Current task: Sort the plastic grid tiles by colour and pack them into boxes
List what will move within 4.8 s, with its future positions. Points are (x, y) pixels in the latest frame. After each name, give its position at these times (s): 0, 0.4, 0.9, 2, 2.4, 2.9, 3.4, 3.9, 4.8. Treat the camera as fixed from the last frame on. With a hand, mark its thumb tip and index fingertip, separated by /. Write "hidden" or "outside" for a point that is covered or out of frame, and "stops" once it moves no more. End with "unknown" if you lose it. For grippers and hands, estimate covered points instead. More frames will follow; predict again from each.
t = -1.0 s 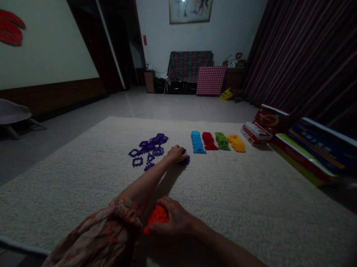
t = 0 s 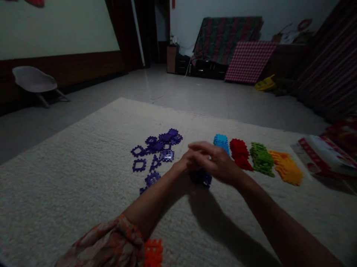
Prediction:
loose pile of purple tiles: (158, 151) (160, 150) (163, 152) (176, 147) (176, 147) (173, 151) (169, 152) (164, 146) (164, 146)
left hand: (205, 154)/(204, 154) (153, 144)/(148, 139) (156, 135)/(158, 131) (184, 132)/(184, 126) (192, 130)/(185, 126) (198, 141)/(195, 133) (196, 150)/(195, 146) (198, 148)/(194, 148) (190, 136)/(193, 134)
right hand: (198, 154)/(188, 148) (169, 139)/(174, 131) (167, 157)/(166, 147) (185, 161)/(182, 153) (184, 179)/(183, 169) (190, 178)/(186, 165) (191, 179)/(185, 168) (193, 176)/(187, 165) (204, 148)/(200, 148)

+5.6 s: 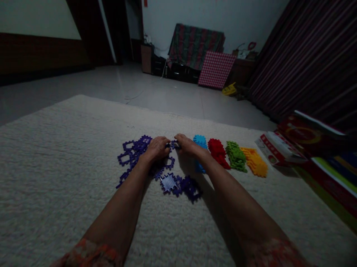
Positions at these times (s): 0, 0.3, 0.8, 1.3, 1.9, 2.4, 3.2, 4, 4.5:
purple open-frame tile: (168, 162) (168, 162) (168, 162) (168, 162) (173, 159) (169, 155) (177, 137) stops
right hand: (180, 150)/(173, 139) (180, 148)/(175, 141) (180, 144)/(179, 142) (175, 157)/(173, 151) (176, 159)/(171, 154) (175, 164)/(173, 157) (176, 142)/(179, 136) (178, 172)/(175, 159) (176, 194)/(168, 182)

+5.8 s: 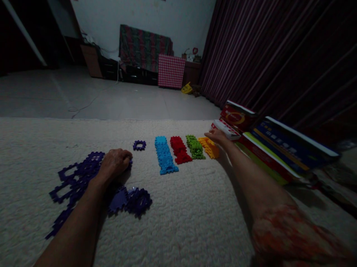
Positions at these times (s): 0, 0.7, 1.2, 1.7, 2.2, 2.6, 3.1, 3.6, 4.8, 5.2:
purple open-frame tile: hidden hidden hidden hidden hidden hidden (139, 191) (139, 188) (135, 169) (137, 144)
right hand: (206, 135)/(208, 134) (204, 135)/(208, 131) (205, 139)/(208, 136) (206, 140)/(208, 138) (206, 135)/(202, 130) (138, 222)/(127, 200) (134, 202)/(128, 185) (136, 195)/(131, 181) (141, 173)/(132, 168) (138, 147)/(138, 142)

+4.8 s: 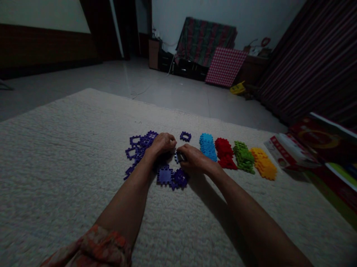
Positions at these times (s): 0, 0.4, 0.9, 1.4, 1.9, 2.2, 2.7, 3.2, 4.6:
loose pile of purple tiles: (143, 148) (143, 148) (143, 148) (143, 148) (143, 148) (143, 148) (143, 148) (152, 151) (151, 153)
purple open-frame tile: (180, 156) (184, 135) (184, 135) (186, 138) (186, 138) (186, 138) (186, 138) (186, 138) hidden
purple lattice tile: (181, 177) (181, 177) (181, 177) (181, 177) (181, 175) (182, 163) (183, 166) (184, 166) (186, 136)
left hand: (174, 142)/(175, 143) (173, 141)/(174, 142) (174, 142)/(175, 142) (174, 142)/(175, 142) (174, 142)/(175, 142) (174, 142)/(175, 142) (174, 137)/(176, 138) (168, 139)/(164, 133) (170, 145)/(167, 140)
right hand: (184, 161)/(177, 154) (185, 137)/(185, 133) (184, 140)/(184, 130) (187, 147)/(183, 135) (184, 181)/(179, 174) (186, 164)/(180, 158) (184, 171)/(180, 165) (185, 172)/(181, 166) (187, 142)/(184, 131)

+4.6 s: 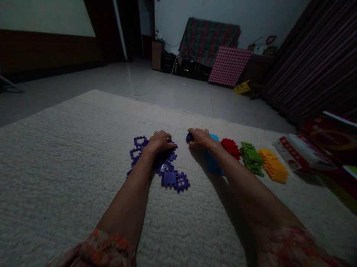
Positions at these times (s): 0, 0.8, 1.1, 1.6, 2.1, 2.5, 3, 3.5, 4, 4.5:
loose pile of purple tiles: (155, 154) (155, 154) (155, 154) (155, 154) (155, 154) (155, 154) (155, 154) (155, 154) (158, 157) (157, 163)
purple four-pane window tile: (181, 182) (178, 182) (182, 171) (186, 166) (185, 166) (189, 165) (191, 151) (192, 137) stops
left hand: (175, 145)/(171, 140) (175, 146)/(172, 141) (175, 146)/(172, 141) (175, 146)/(172, 141) (176, 146)/(172, 141) (176, 147)/(172, 141) (176, 146)/(172, 140) (176, 146)/(173, 141) (160, 134)/(158, 131) (161, 143)/(165, 140)
right hand: (191, 142)/(188, 131) (182, 191)/(173, 179) (188, 173)/(183, 173) (193, 164)/(186, 161) (188, 171)/(183, 169) (189, 175)/(185, 157) (190, 156)/(187, 145) (192, 141)/(190, 130) (166, 189)/(168, 163) (163, 168)/(170, 145)

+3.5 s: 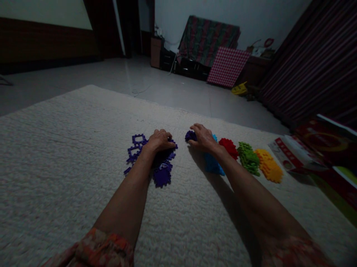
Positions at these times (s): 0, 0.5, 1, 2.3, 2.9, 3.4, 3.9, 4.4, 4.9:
loose pile of purple tiles: (155, 153) (157, 155) (155, 162) (165, 174) stops
solid purple square tile: hidden hidden hidden (187, 157) (186, 157) (192, 135) stops
solid purple square tile: hidden hidden hidden (180, 169) (180, 169) (180, 169) (180, 169) (180, 169) (183, 159)
left hand: (175, 145)/(171, 140) (159, 132)/(156, 129) (160, 141)/(164, 139) (168, 137)/(171, 135) stops
right hand: (191, 140)/(189, 128) (165, 187)/(167, 161) (162, 166)/(169, 144) (189, 159)/(190, 149) (189, 164)/(184, 154) (194, 142)/(190, 132) (194, 137)/(191, 127) (182, 177)/(177, 164) (190, 159)/(184, 160)

